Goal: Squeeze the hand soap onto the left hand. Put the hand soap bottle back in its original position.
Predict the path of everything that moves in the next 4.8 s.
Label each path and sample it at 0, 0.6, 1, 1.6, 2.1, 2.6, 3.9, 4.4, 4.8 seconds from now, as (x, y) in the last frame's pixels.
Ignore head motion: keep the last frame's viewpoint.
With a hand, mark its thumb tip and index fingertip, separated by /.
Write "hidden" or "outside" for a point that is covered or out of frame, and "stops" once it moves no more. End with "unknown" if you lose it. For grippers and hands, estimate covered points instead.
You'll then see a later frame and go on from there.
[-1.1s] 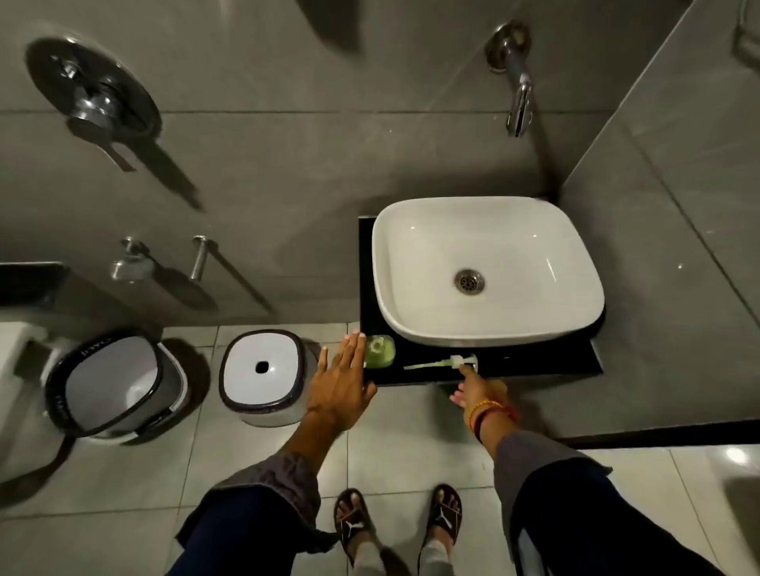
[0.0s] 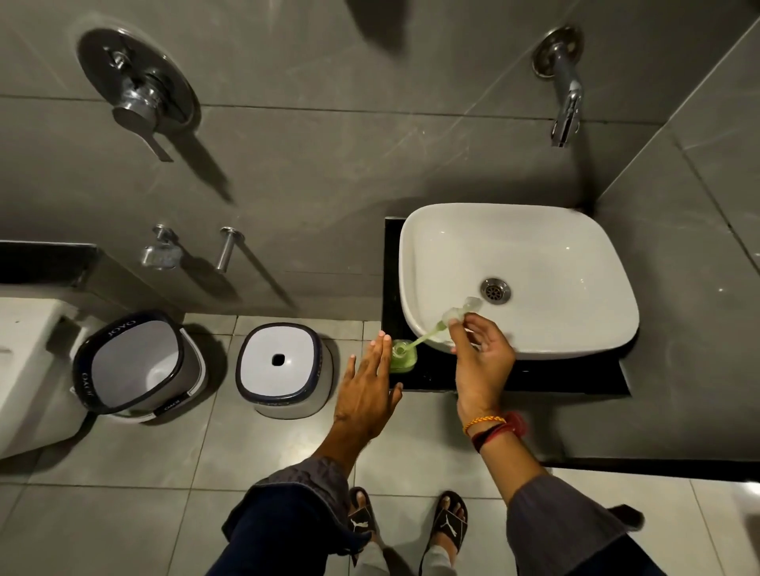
white soap pump with dip tube: (449, 319) (404, 339) (402, 344) (399, 346) (401, 337) (401, 340) (400, 344) stops
right hand: (454, 321)/(461, 318) (399, 348)/(409, 342) (392, 353)/(403, 319) (393, 352)/(399, 333) (383, 336)/(407, 341) (381, 334)/(411, 344) (385, 344)/(405, 343) (400, 361)/(415, 332) (402, 372)/(412, 355)

